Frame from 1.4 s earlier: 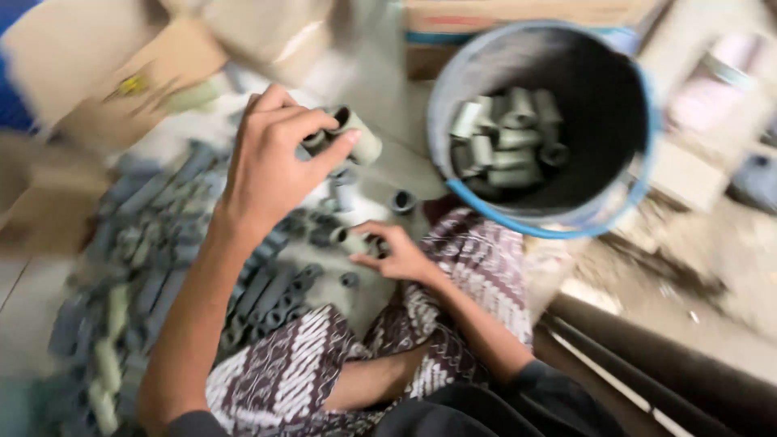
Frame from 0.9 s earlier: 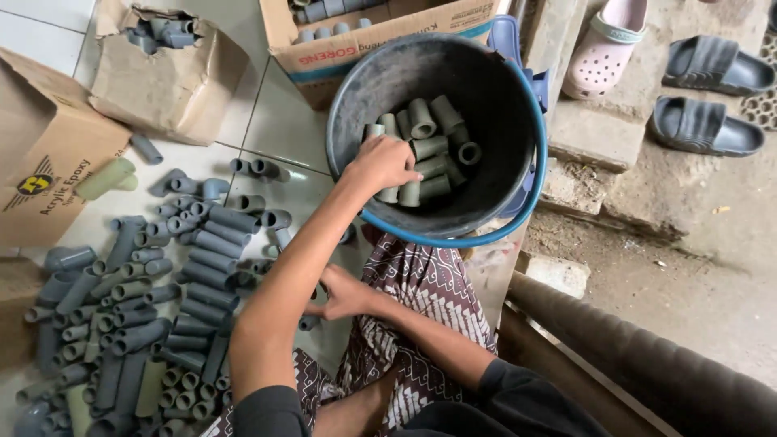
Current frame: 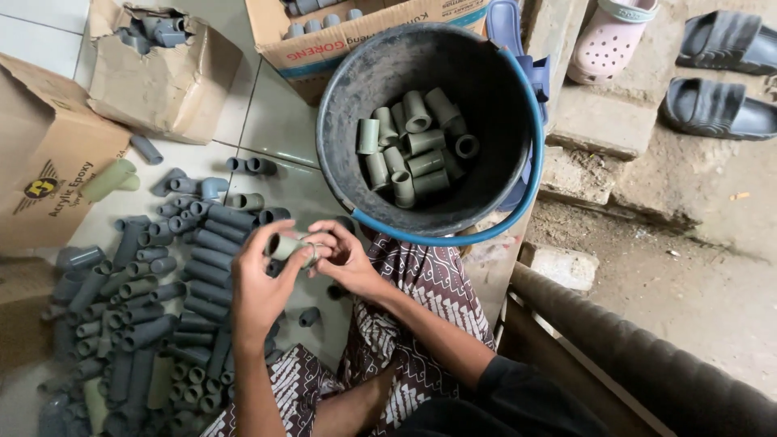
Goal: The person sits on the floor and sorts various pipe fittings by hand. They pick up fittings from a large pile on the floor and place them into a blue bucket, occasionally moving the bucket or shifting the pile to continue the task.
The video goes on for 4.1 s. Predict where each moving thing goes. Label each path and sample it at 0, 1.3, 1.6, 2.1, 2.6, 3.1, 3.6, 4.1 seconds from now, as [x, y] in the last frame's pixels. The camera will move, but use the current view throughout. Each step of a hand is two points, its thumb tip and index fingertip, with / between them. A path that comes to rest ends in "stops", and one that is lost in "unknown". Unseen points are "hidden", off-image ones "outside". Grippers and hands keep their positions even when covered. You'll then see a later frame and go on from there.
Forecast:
grey-green pipe coupling: [291, 249] hidden [453, 165] stops
grey-green pipe coupling: hidden hidden hidden [83, 302] [83, 302] [96, 286] [82, 290] hidden
grey-green pipe coupling: hidden hidden hidden [84, 327] hidden hidden hidden [117, 273]
left hand: [308, 250]/[293, 224] [465, 159]/[465, 150] [317, 240]/[313, 245] [208, 349]/[195, 342] [136, 302]/[124, 299] [110, 285]/[107, 291] [100, 280]/[85, 280] [129, 273]/[124, 267]
right hand: [315, 264]/[309, 227] [305, 252]/[298, 232] [335, 254]/[332, 238] [300, 251]/[299, 244] [295, 254]/[294, 248] [294, 259]/[294, 249] [288, 263]/[287, 255] [288, 264]/[289, 252]

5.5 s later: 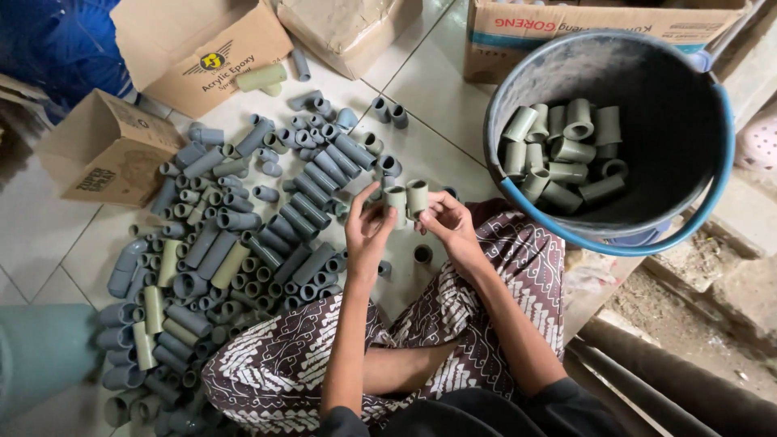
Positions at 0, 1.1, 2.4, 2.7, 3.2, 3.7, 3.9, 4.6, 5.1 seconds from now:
grey-green pipe coupling: [416, 197] [547, 124] [535, 132] stops
grey-green pipe coupling: [395, 203] [562, 135] [539, 154] stops
olive-green pipe coupling: [371, 143] [371, 143] [371, 143] [371, 143] [371, 143] [371, 143] [371, 143] [364, 135] [418, 99]
left hand: [396, 207]/[379, 181] [564, 141]/[549, 107] [370, 218]/[384, 206] [387, 292]/[379, 285] [400, 302]/[392, 289] [416, 291]/[408, 269] [422, 288]/[418, 271] [403, 290]/[398, 279] [395, 295]/[392, 281]
right hand: [419, 214]/[416, 197] [422, 197]/[423, 185] [427, 196]/[424, 189] [411, 216]/[413, 208] [393, 258]/[389, 244] [365, 197]/[356, 195] [372, 199]/[360, 195] [367, 143]/[361, 141] [425, 91]/[418, 80]

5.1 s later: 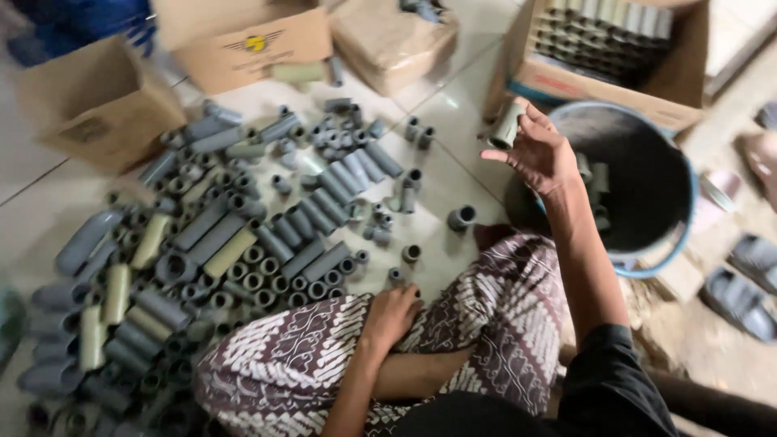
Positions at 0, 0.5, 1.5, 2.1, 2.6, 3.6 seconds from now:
olive-green pipe coupling: [506, 125] [609, 190] [604, 199] [604, 199] [604, 199] hidden
grey-green pipe coupling: [298, 138] [298, 138] [298, 138] [294, 133] [396, 182] [565, 160]
left hand: [419, 306]/[417, 292] [422, 304]/[421, 290] [340, 186]/[339, 190] [293, 138]/[288, 135] [392, 180]/[386, 178] [432, 346]/[434, 342]
right hand: [521, 119]/[512, 110] [590, 197]/[604, 190] [557, 192]/[563, 230] [553, 193]/[548, 217] [543, 210]/[552, 199] [562, 163]/[565, 156]

